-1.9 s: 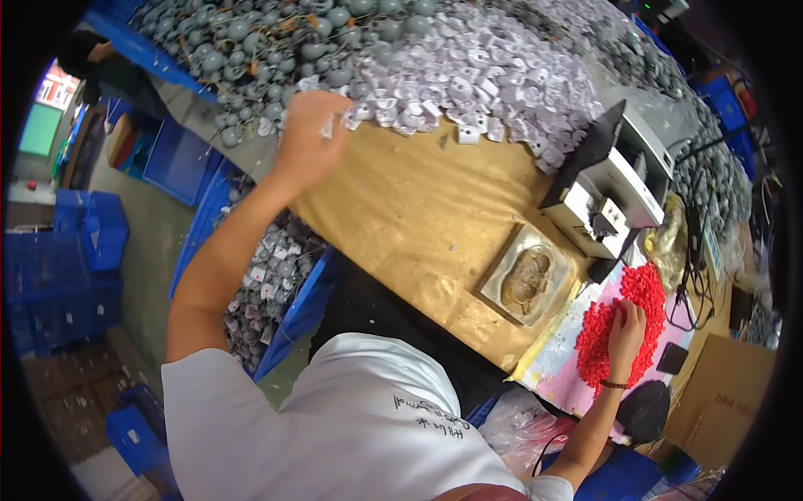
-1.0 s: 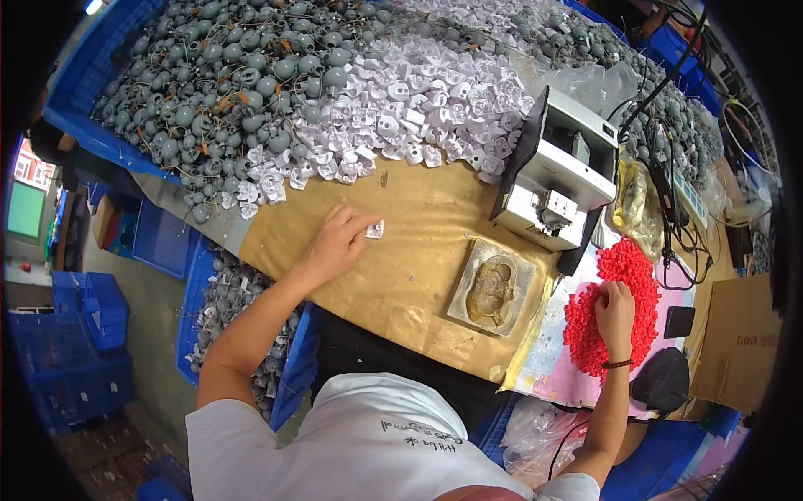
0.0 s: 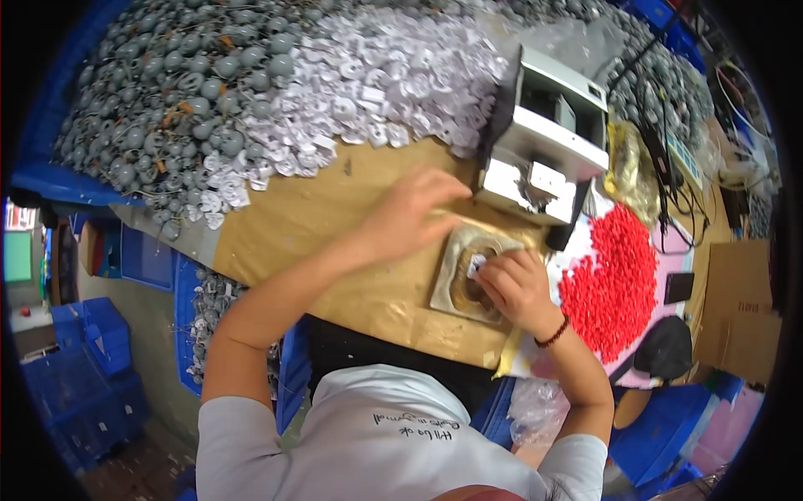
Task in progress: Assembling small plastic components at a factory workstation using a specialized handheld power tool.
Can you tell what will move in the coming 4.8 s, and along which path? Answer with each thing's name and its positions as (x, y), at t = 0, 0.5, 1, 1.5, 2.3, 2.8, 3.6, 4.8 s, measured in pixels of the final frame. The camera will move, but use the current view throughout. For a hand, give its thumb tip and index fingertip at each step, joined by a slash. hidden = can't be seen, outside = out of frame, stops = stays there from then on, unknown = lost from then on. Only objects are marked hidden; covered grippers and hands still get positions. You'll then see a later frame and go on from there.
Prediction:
gray wired toy figure: hidden hidden outside (448, 330) (447, 298) (462, 295) (484, 291) (492, 259)
left hand: (453, 225)/(462, 195) (323, 13)/(330, 10) outside (502, 285)/(521, 260) (457, 308)/(465, 282) (453, 295)/(467, 271) (453, 292)/(480, 271) (455, 291)/(474, 274)
right hand: (482, 280)/(487, 275) (485, 290)/(485, 275) (526, 279)/(525, 266) (511, 306)/(511, 265) (488, 293)/(483, 271) (480, 298)/(484, 286) (508, 302)/(501, 276) (488, 268)/(500, 260)

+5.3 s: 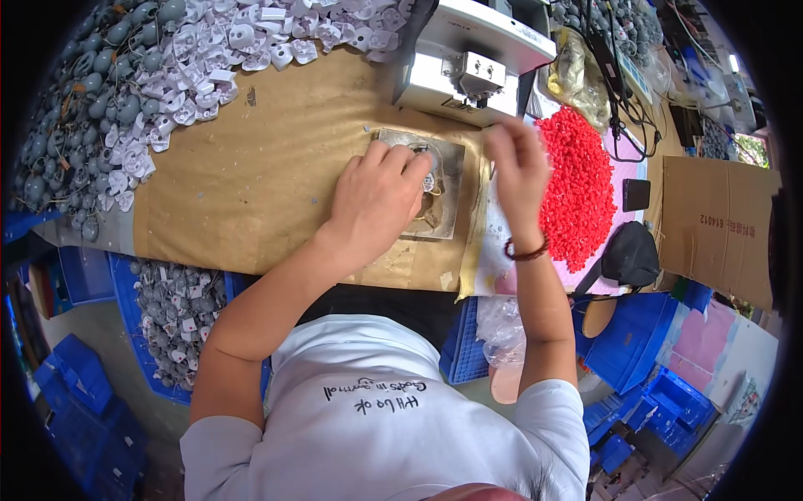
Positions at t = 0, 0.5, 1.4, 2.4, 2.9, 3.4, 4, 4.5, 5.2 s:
black electric screwdriver: (523, 96) (580, 87) (577, 89) (584, 149) (574, 137) (574, 117) (508, 117) stops
small white plastic shell: (427, 182) (426, 181) (425, 181) (422, 177) (420, 177) (424, 181) (425, 183) (280, 318) hidden
gray wired toy figure: (427, 162) (429, 162) (428, 167) (424, 168) (422, 170) (426, 164) (431, 168) (270, 324) hidden
left hand: (414, 190)/(425, 161) (411, 187)/(422, 162) (412, 186)/(420, 166) (413, 185)/(417, 165) (413, 185)/(417, 164) (412, 182)/(417, 157) (415, 190)/(423, 166) (275, 327)/(281, 303) (128, 189)/(118, 173)
right hand: (481, 138)/(493, 118) (555, 87)/(595, 78) (471, 107)/(512, 47) (439, 165)/(478, 91) (436, 167)/(466, 82) (463, 148)/(497, 76) (437, 150)/(436, 144) (374, 205)/(367, 196) (542, 169)/(541, 157)

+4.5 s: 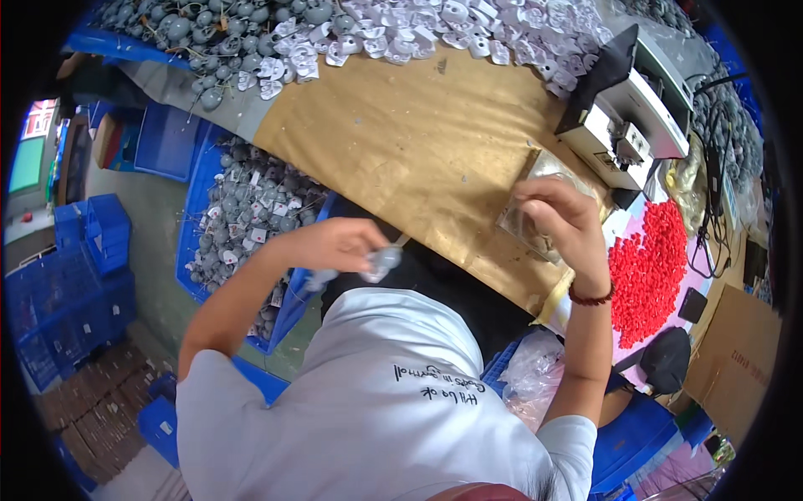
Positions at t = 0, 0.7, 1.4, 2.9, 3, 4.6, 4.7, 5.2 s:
small white plastic shell: hidden hidden (432, 102) (552, 205) (551, 204) (555, 201) (554, 201) (568, 200)
gray wired toy figure: hidden hidden hidden hidden hidden (501, 56) (467, 87) (537, 264)
left hand: (369, 270)/(384, 253) (283, 78)/(280, 59) (433, 124)/(429, 105) outside outside (497, 62)/(533, 53) (463, 97)/(495, 89) (576, 219)/(571, 268)
right hand: (526, 207)/(521, 197) (637, 247)/(641, 236) (639, 251)/(640, 243) (557, 228)/(560, 211) (556, 228)/(559, 211) (557, 221)/(563, 206) (555, 222)/(560, 207) (558, 256)/(562, 208)

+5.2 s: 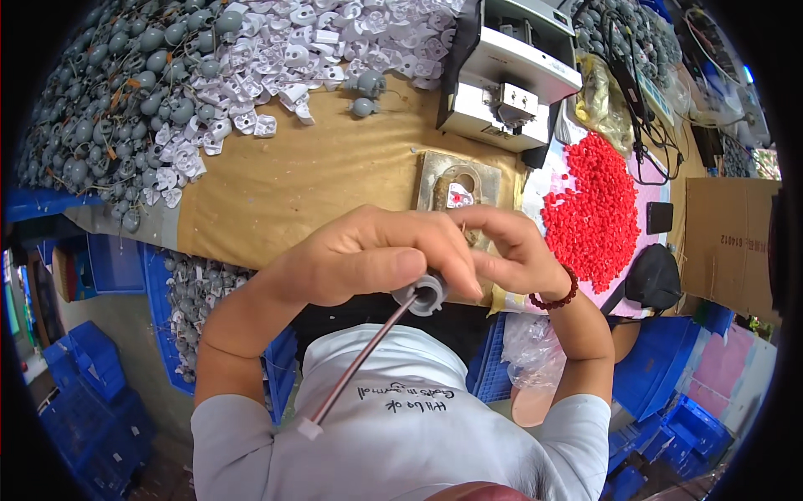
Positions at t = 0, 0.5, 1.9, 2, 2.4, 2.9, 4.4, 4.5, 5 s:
black electric screwdriver: (543, 138) (543, 138) (543, 138) (543, 138) (543, 138) (543, 138) (543, 138) (544, 141) (654, 114)
gray wired toy figure: (424, 291) (419, 251) (422, 242) (421, 239) (409, 190) (453, 206) (471, 184) stops
left hand: (405, 263)/(451, 288) (431, 254)/(437, 248) (428, 246)/(440, 237) (424, 240)/(438, 228) (434, 229)/(460, 201) (434, 225)/(459, 199) (456, 206)/(465, 182) stops
right hand: (461, 261)/(446, 213) (471, 218)/(463, 203) (466, 226)/(463, 208) (467, 230)/(465, 208) (517, 214)/(510, 188) (506, 235)/(499, 210) (562, 117)/(567, 107) (544, 107)/(551, 100) (607, 79)/(640, 49)

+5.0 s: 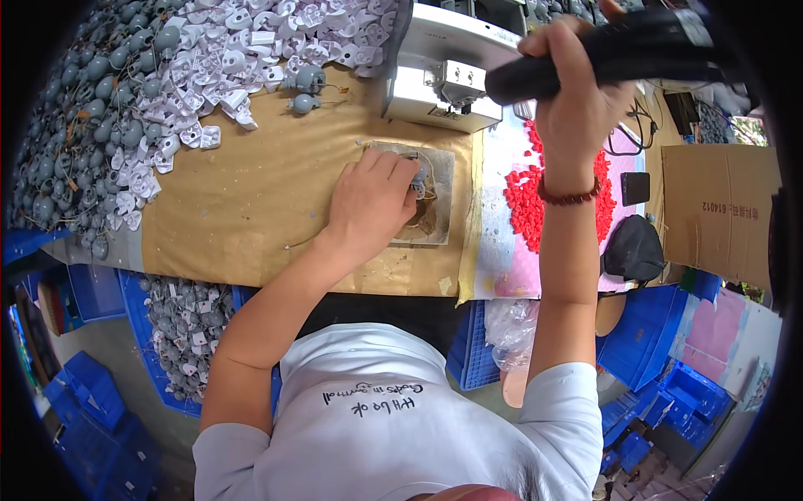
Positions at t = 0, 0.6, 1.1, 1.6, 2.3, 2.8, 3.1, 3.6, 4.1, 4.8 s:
black electric screwdriver: (602, 56) (546, 79) (551, 109) (551, 159) (527, 98) (499, 119) stops
small white plastic shell: (419, 190) (418, 191) (415, 188) (411, 185) (409, 191) (408, 200) (175, 258) hidden hidden hidden
gray wired toy figure: (419, 175) (418, 177) (415, 178) (417, 178) (419, 178) (416, 190) (191, 271) hidden hidden hidden
small white plastic shell: hidden hidden hidden hidden hidden hidden hidden hidden (238, 101) (380, 190)
left hand: (409, 195)/(415, 168) (407, 195)/(412, 171) (407, 194)/(412, 169) (405, 194)/(407, 174) (405, 194)/(410, 169) (399, 209)/(397, 181) (176, 270)/(163, 252) (185, 247)/(170, 226) (263, 134)/(257, 116) (373, 197)/(367, 173)
right hand: (554, 38)/(592, 3) (437, 118)/(477, 52) (429, 145)/(475, 69) (409, 177)/(446, 106) (527, 112)/(534, 94) (439, 133)/(431, 131) (499, 132)/(486, 127) (544, 164)/(540, 152) (534, 169)/(532, 163) (493, 187)/(487, 175)

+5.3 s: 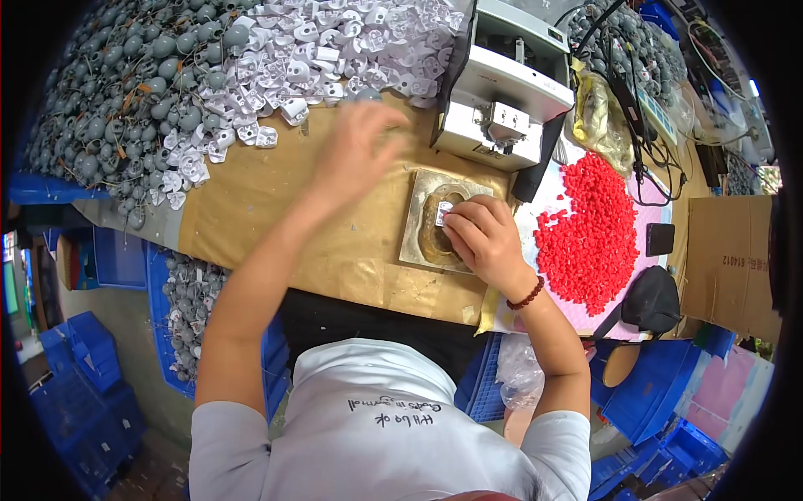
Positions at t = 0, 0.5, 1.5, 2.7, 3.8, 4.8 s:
gray wired toy figure: (365, 98) (396, 153) (423, 255) (455, 211) (460, 207) (460, 202)
left hand: (404, 152)/(406, 131) (396, 142)/(397, 135) (421, 268)/(427, 236) (429, 241)/(446, 217) (427, 238)/(443, 220) (446, 224)/(453, 201)
right hand: (451, 229)/(451, 220) (463, 212)/(475, 178) (464, 240)/(451, 219) (503, 214)/(511, 202) (459, 222)/(463, 188) (547, 135)/(568, 124)

